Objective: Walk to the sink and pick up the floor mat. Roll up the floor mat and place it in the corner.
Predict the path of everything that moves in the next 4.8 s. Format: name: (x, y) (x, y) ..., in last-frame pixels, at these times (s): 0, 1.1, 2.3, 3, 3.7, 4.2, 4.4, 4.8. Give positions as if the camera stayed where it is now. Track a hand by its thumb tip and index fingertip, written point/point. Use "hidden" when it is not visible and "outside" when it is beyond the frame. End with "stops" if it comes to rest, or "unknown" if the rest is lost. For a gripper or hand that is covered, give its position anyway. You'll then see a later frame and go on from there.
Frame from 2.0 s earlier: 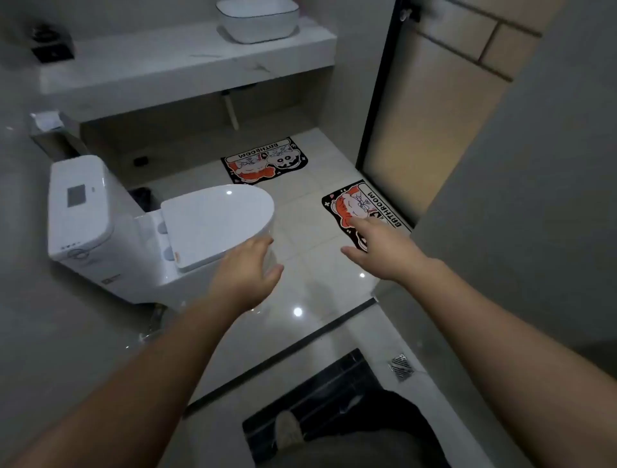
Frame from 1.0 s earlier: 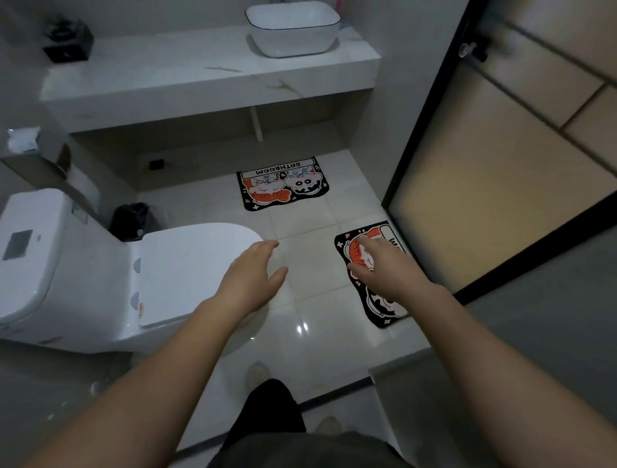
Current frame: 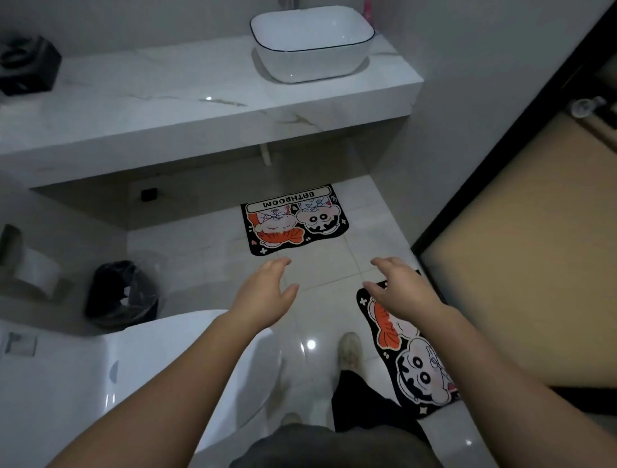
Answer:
cartoon bathroom floor mat: (294, 219) (294, 219) (294, 219) (293, 228) (296, 216) (314, 194) stops
left hand: (297, 281)/(288, 254) (264, 159)/(263, 151) (285, 196)/(285, 193) (300, 207)/(308, 199) (309, 195)/(312, 181) (304, 167)/(307, 162) (305, 171)/(307, 165) (297, 173)/(302, 169)
right hand: (364, 279)/(373, 254) (312, 154)/(315, 147) (312, 191)/(313, 188) (331, 215)/(340, 209) (322, 195)/(319, 184) (313, 170)/(312, 161) (315, 167)/(315, 166) (319, 169)/(305, 162)

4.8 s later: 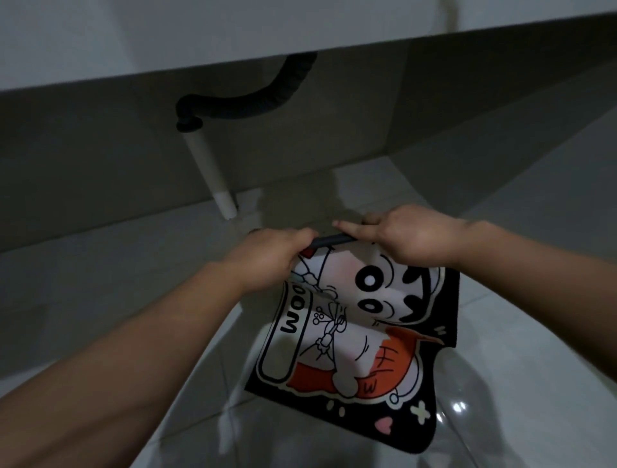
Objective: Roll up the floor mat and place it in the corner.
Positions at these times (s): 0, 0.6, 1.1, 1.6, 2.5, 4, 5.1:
cartoon bathroom floor mat: (352, 323) (348, 325) (346, 322) (337, 317) (348, 321) (349, 317) (319, 289)
left hand: (297, 249)/(315, 235) (280, 254)/(306, 234) (302, 247)/(308, 234) (292, 247)/(300, 235) (351, 270)/(347, 236) (318, 291)/(319, 269) (313, 270)/(308, 249)
right hand: (376, 233)/(327, 211) (374, 244)/(337, 225) (365, 251)/(358, 238) (364, 247)/(365, 233) (387, 267)/(363, 236) (351, 277)/(337, 254) (347, 277)/(344, 263)

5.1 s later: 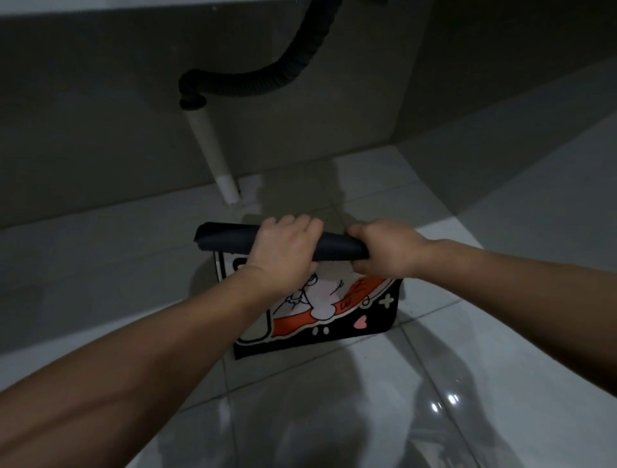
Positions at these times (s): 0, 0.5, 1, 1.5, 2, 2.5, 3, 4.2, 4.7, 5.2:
cartoon bathroom floor mat: (323, 275) (327, 269) (338, 259) (325, 261) (320, 264) (326, 255) (330, 253) (318, 253) (331, 247) (348, 249)
left hand: (318, 255)/(313, 233) (312, 253)/(316, 239) (320, 265)/(315, 245) (307, 253)/(313, 234) (304, 256)/(307, 241) (311, 268)/(309, 252) (324, 267)/(318, 236) (305, 258)/(308, 238) (312, 271)/(313, 243) (324, 257)/(324, 224)
right hand: (353, 263)/(350, 249) (342, 271)/(334, 239) (352, 261)/(348, 235) (346, 262)/(337, 247) (340, 271)/(333, 242) (348, 260)/(342, 240) (351, 256)/(344, 235) (346, 280)/(337, 250) (359, 249)/(349, 229) (377, 270)/(372, 252)

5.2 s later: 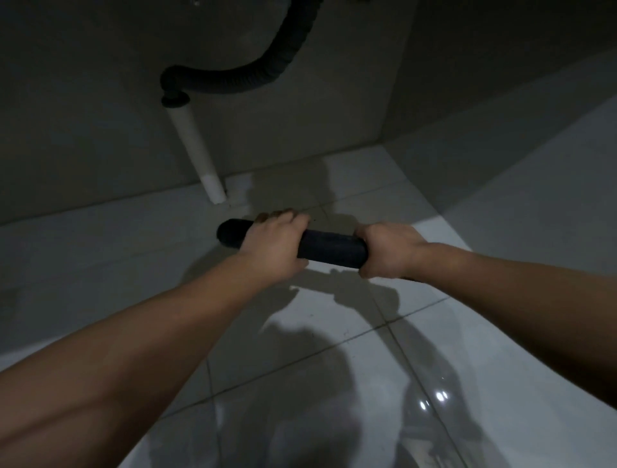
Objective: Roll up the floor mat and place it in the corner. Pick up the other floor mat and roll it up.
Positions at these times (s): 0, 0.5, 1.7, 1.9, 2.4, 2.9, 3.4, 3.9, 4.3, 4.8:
cartoon bathroom floor mat: (335, 249) (428, 237) (422, 218) (422, 213) (427, 210) (424, 206) (424, 206) (424, 206) hidden hidden
left hand: (309, 257)/(308, 224) (449, 226)/(443, 235) (447, 220)/(445, 220) (454, 226)/(447, 222) (448, 236)/(442, 221) (482, 262)/(486, 246) outside outside unknown
right hand: (362, 270)/(357, 252) (448, 265)/(460, 248) (462, 240)/(460, 226) (464, 241)/(462, 228) (463, 241)/(463, 223) (524, 276)/(517, 274) outside outside unknown

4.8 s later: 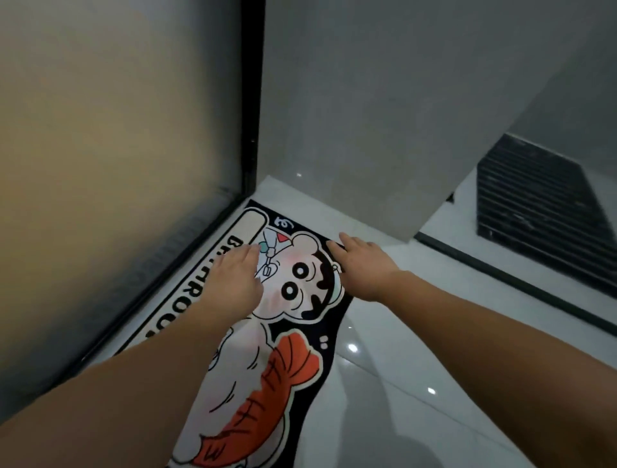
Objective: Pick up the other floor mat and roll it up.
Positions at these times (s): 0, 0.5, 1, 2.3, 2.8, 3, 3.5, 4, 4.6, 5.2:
cartoon bathroom floor mat: (255, 328) (255, 328) (249, 336) (308, 293) (295, 298) (297, 305) (293, 304) (284, 305) (289, 312) (285, 304)
left hand: (258, 276)/(257, 241) (263, 277)/(268, 241) (260, 285)/(265, 250) (245, 202)/(257, 204) (225, 214)/(233, 206) (225, 216)/(235, 203) (216, 225)/(236, 202) (227, 230)/(220, 219) (244, 224)/(244, 216) (246, 238)/(247, 214)
right hand: (344, 270)/(328, 235) (335, 257)/(329, 226) (325, 257)/(328, 247) (344, 182)/(334, 176) (354, 195)/(312, 162) (351, 204)/(315, 169) (363, 207)/(324, 191) (336, 209)/(320, 196) (328, 220)/(341, 211) (332, 211)/(329, 206)

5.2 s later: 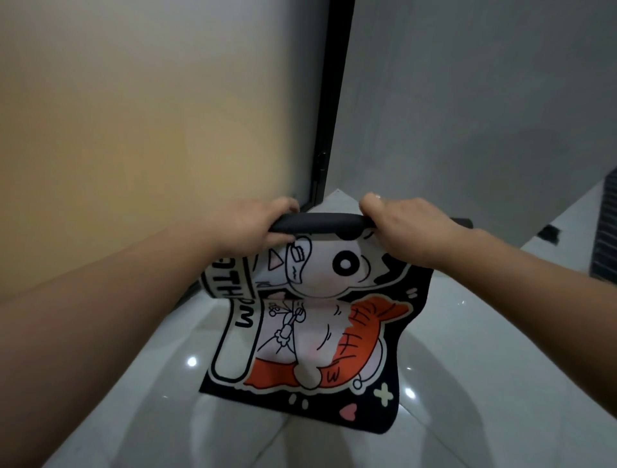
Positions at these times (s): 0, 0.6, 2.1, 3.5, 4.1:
cartoon bathroom floor mat: (316, 301) (314, 304) (308, 301) (314, 284) (319, 277)
left hand: (293, 233)/(298, 212) (296, 231)/(298, 220) (306, 260)/(304, 239) (305, 276)/(305, 228) (312, 272)/(311, 247)
right hand: (379, 221)/(375, 214) (365, 250)/(359, 234) (336, 255)/(335, 244) (333, 256)/(332, 247) (335, 265)/(331, 254)

